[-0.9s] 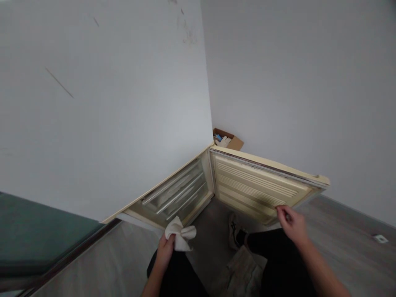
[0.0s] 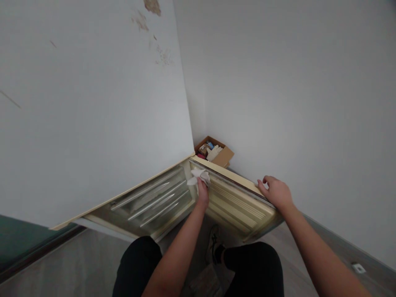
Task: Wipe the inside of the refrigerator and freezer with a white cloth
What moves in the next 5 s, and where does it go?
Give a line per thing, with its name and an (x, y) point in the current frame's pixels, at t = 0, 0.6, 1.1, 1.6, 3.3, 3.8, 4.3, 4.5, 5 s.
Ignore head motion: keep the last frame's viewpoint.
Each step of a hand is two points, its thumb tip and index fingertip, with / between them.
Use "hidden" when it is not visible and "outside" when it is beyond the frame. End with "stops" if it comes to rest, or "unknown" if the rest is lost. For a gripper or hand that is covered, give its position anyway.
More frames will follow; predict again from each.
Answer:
white cloth: (199, 176) (202, 175) (215, 185) (244, 210) hidden (192, 231) (188, 225) (189, 221) (187, 213)
left hand: (198, 176)/(205, 172) (201, 175)/(195, 171) (219, 185)/(207, 181) (251, 219)/(245, 202) unknown
right hand: (259, 181)/(264, 185) (263, 184)/(268, 190) (247, 190)/(254, 193) stops

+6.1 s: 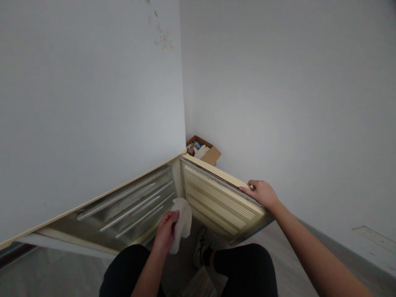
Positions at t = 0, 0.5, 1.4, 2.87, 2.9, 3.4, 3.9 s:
white cloth: (182, 221) (182, 234) (196, 192) (199, 198) (200, 198) (198, 189) (203, 192)
left hand: (177, 214)/(174, 217) (177, 212)/(172, 211) (193, 183)/(187, 179) (200, 191)/(196, 185) (201, 192)/(196, 185) (206, 186)/(199, 180) (219, 184)/(213, 180)

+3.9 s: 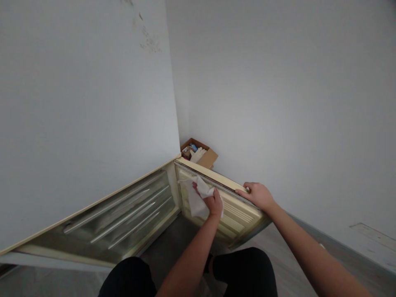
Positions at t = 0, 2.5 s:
white cloth: (199, 196) (216, 210)
left hand: (215, 187)/(210, 184) (224, 219)/(221, 209)

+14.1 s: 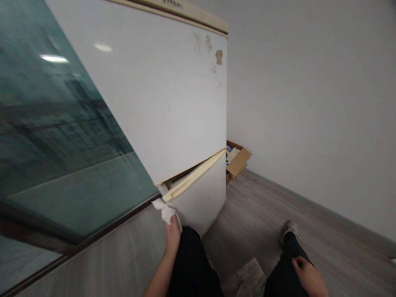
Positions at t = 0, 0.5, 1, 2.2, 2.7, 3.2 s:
left hand: (173, 216)/(173, 211) (172, 211)/(173, 208) (172, 210)/(175, 208) (167, 205)/(171, 202) (164, 209)/(168, 207) unknown
right hand: (293, 261)/(292, 266) (295, 263)/(294, 268) (295, 262)/(294, 268) (272, 246)/(273, 250) (246, 217)/(248, 223) (252, 217)/(254, 224)

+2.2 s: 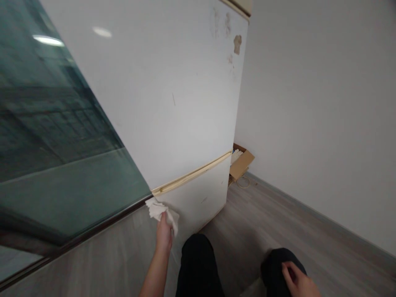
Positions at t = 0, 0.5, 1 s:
white cloth: (162, 212) (165, 220) hidden
right hand: (282, 267)/(281, 269) (251, 229)/(253, 235) (257, 230)/(259, 237)

